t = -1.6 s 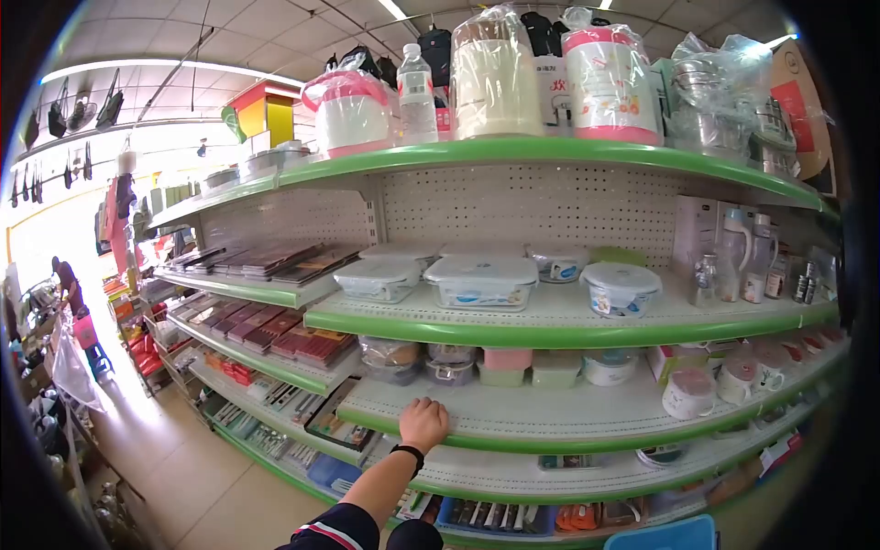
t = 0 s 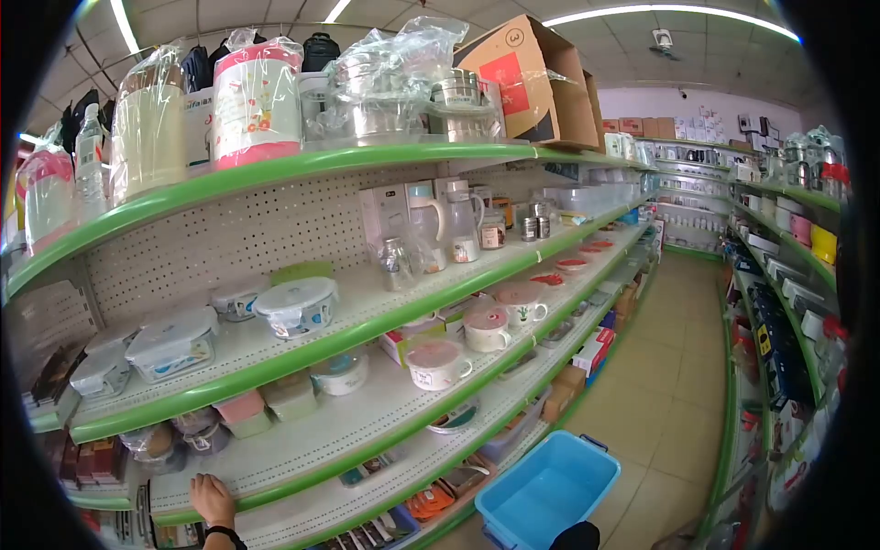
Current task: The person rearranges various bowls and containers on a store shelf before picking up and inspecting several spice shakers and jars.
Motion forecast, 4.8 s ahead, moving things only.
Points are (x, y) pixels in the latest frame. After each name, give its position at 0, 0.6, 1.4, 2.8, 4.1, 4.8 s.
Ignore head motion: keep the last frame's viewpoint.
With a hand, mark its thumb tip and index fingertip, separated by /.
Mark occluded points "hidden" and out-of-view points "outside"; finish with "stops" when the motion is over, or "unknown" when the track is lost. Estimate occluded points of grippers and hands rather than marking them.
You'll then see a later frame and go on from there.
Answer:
left hand: (212, 479)/(213, 485) (211, 479)/(213, 486) (211, 479)/(211, 485) (211, 479)/(211, 485) (210, 478)/(211, 484) (261, 457)/(253, 449)

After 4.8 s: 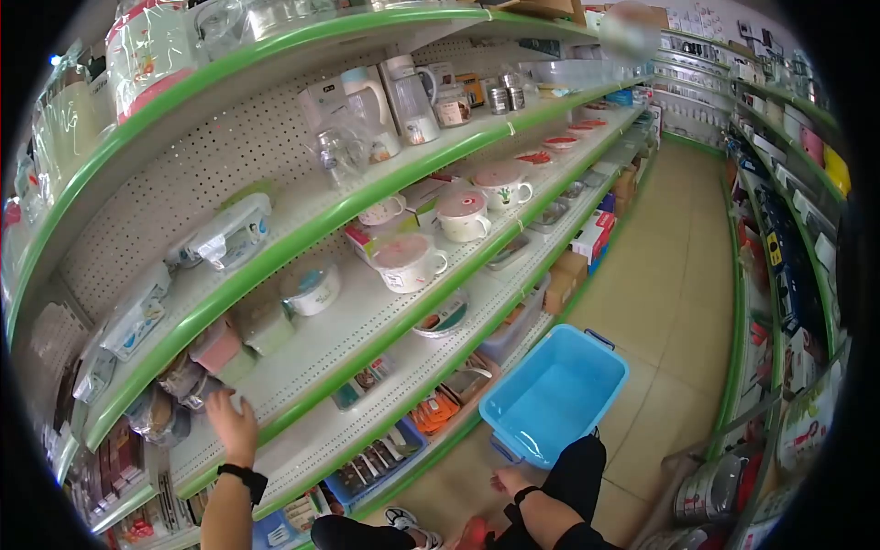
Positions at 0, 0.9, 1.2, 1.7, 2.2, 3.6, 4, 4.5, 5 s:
red plastic stool: (474, 533) (474, 533) (474, 533) (474, 533) (474, 533) (522, 513) (540, 494) (548, 460) (552, 457)
left hand: (241, 402)/(232, 395) (321, 365)/(311, 365) (320, 362)/(311, 364) (319, 363)/(312, 367) (320, 362)/(312, 366) (305, 367)/(289, 356) (302, 370)/(285, 360) (306, 372)/(288, 360) (343, 341)/(328, 318)
right hand: (493, 470)/(491, 473) (500, 477)/(498, 481) (504, 477)/(502, 481) (508, 478)/(505, 485) (497, 488)/(497, 492) (509, 502)/(518, 508) (532, 473)/(539, 474) (556, 439)/(557, 441) (558, 389)/(558, 396)

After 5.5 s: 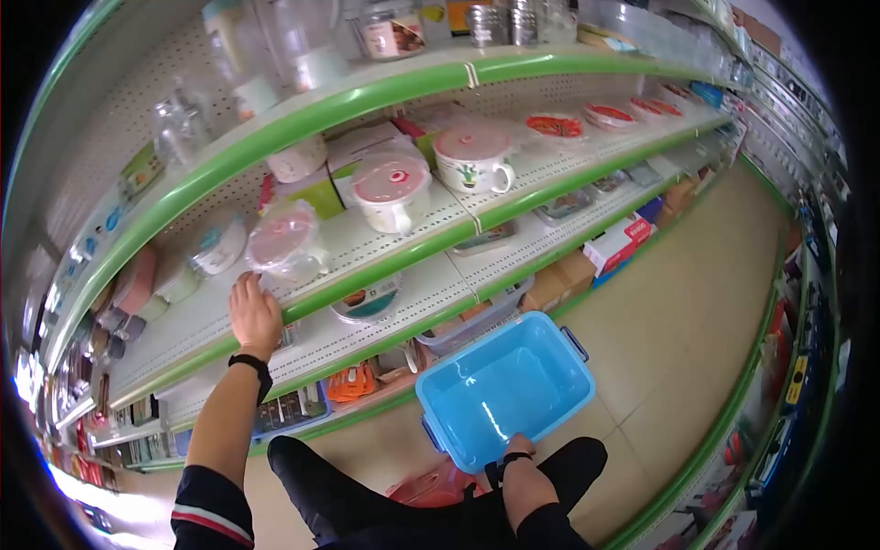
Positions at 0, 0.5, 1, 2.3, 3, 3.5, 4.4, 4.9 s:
blue plastic bin: (505, 389) (507, 398) (541, 386) (597, 345) stops
red plastic stool: (437, 488) (437, 488) (437, 488) (437, 488) (426, 480) (432, 463) (444, 447) (438, 445)
left hand: (265, 294)/(257, 274) (263, 294)/(257, 275) (263, 293)/(259, 276) (269, 297)/(264, 293) (271, 297)/(266, 285) stops
right hand: (505, 445)/(515, 444) (518, 454)/(521, 454) (556, 436)/(558, 436) (430, 389)/(430, 385) (411, 469)/(421, 472) (408, 457)/(417, 463) (435, 434)/(443, 436) (438, 254)/(445, 238)

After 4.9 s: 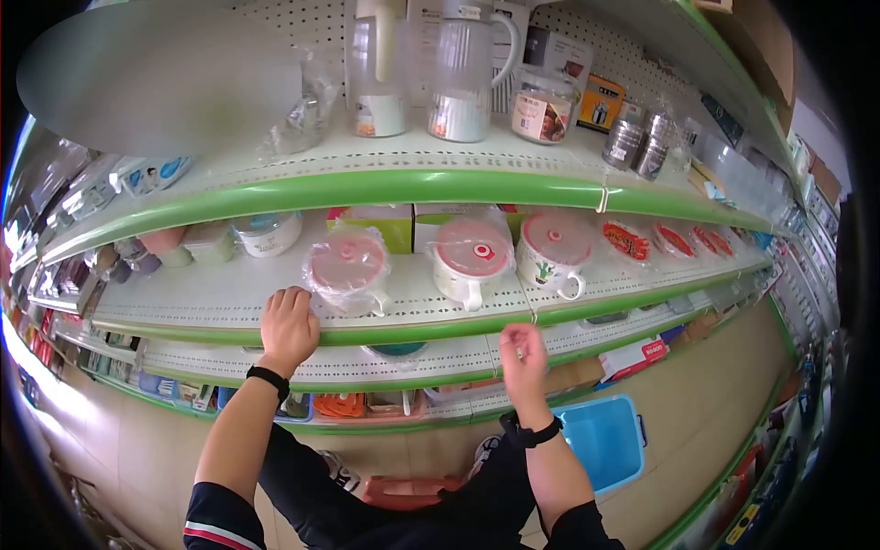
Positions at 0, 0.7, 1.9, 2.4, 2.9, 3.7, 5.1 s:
plastic-wrapped white mug bowl with pink lid: (346, 269) (369, 261) (383, 255) stops
left hand: (308, 312)/(307, 296) (378, 299)/(324, 249) (387, 293)/(344, 245) stops
right hand: (495, 340)/(505, 326) (470, 289)/(505, 252) (486, 284)/(506, 254) (487, 283)/(507, 253) (476, 286)/(505, 252) stops

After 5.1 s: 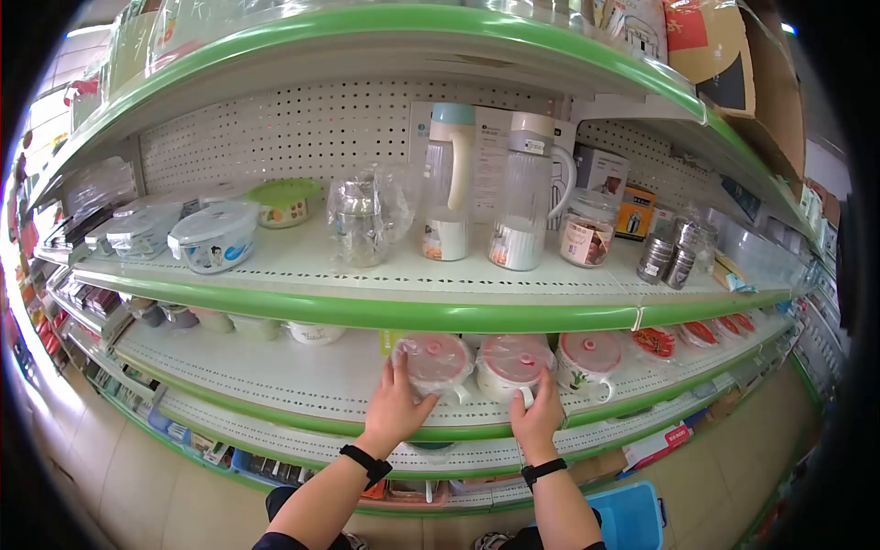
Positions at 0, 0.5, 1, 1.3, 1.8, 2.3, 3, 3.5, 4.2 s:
plastic-wrapped glass jar with metal lid: (362, 219) (362, 219) (362, 219) (362, 219) (362, 219) (372, 209) (364, 204) (369, 209) (327, 224)
left hand: (436, 397)/(398, 349) (435, 397)/(399, 350) (436, 398)/(397, 351) (439, 399)/(393, 347) (398, 335)/(371, 272) (384, 215)/(359, 177) (367, 206)/(348, 172) (352, 197)/(329, 155) (306, 195)/(301, 160)
right hand: (518, 394)/(544, 367) (516, 394)/(544, 368) (517, 397)/(549, 368) (536, 403)/(575, 372) (567, 190)/(598, 138) (538, 152)/(559, 112) (399, 231)/(411, 192) (354, 237)/(375, 197) (399, 219)/(410, 211)

